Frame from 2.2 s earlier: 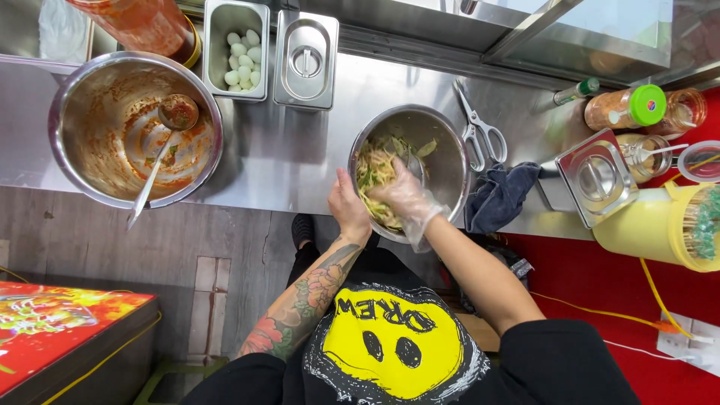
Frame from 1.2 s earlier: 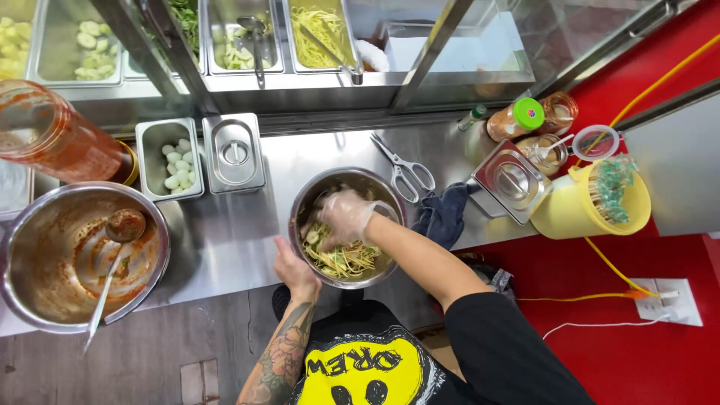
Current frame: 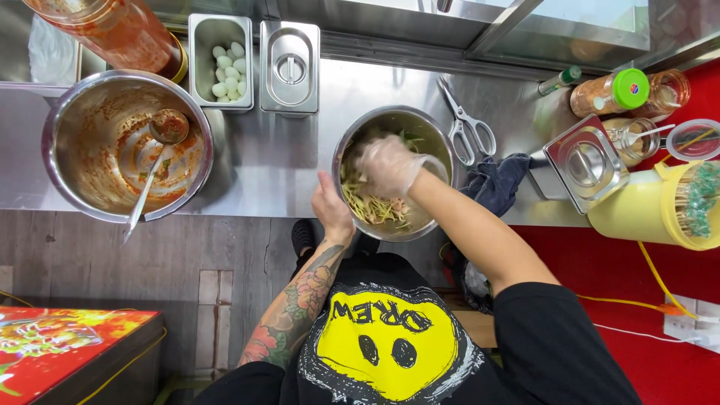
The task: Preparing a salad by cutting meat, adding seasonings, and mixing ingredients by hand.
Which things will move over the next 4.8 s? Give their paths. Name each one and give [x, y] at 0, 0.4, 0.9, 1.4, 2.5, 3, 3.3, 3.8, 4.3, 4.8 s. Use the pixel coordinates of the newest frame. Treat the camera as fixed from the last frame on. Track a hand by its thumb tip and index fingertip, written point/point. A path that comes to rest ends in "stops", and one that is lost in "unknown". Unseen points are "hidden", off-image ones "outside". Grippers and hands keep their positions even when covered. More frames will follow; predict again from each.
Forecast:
shredded salad mixture: [377, 189] [375, 175] [380, 172] [373, 182] [375, 190] [379, 166] [385, 164] [374, 183] [380, 171] [387, 176]
left hand: [318, 173]/[348, 175] [332, 172]/[357, 173] [319, 167]/[347, 173] [325, 172]/[351, 180] [311, 175]/[340, 177] [321, 165]/[350, 169] [318, 161]/[345, 163] [317, 170]/[346, 176] [320, 157]/[355, 168] [315, 161]/[349, 176]
right hand: [369, 194]/[366, 171] [366, 187]/[373, 164] [391, 169]/[395, 159] [364, 202]/[376, 153] [371, 186]/[384, 163] [388, 169]/[391, 149] [420, 154]/[414, 130] [366, 180]/[371, 146] [385, 186]/[395, 157] [377, 157]/[391, 148]

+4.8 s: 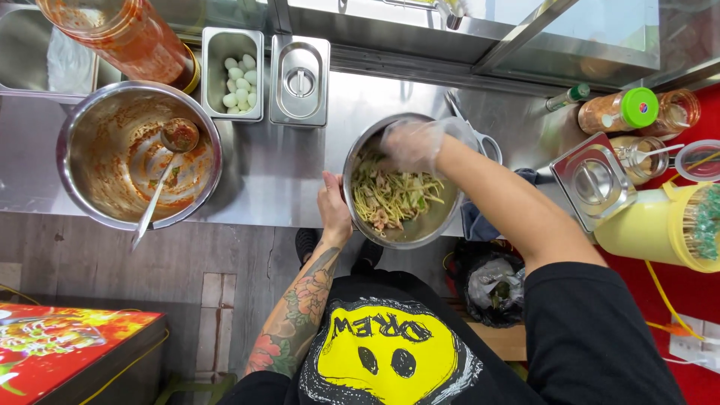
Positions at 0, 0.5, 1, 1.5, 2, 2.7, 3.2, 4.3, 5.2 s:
small steel mixing bowl: [404, 181] [420, 188] [420, 186] [416, 185] [416, 187] [405, 175] [415, 183] [407, 183] [402, 175]
shredded salad mixture: [393, 191] [422, 189] [419, 186] [410, 191] [383, 186] [387, 178] [388, 190] [390, 199] [385, 181]
left hand: [322, 175]/[355, 190] [347, 179]/[373, 188] [343, 180]/[368, 191] [340, 181]/[365, 192] [343, 181]/[364, 189] [330, 167]/[352, 189] [342, 173]/[360, 194] [339, 177]/[358, 198] [334, 162]/[351, 190]
right hand: [383, 172]/[397, 164] [370, 148]/[377, 166] [374, 152]/[377, 170] [383, 178]/[385, 182] [370, 206]/[391, 176] [398, 213]/[381, 190] [377, 202]/[392, 175] [387, 199]/[410, 173] [409, 187]/[406, 185]

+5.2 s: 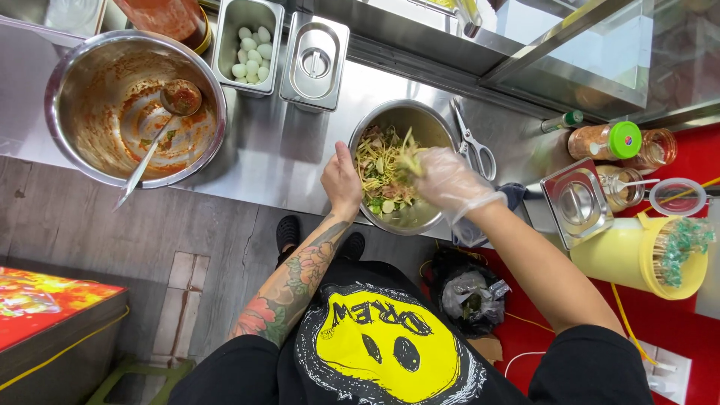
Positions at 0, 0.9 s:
right hand: [411, 178]/[406, 176] [407, 151]/[404, 144]

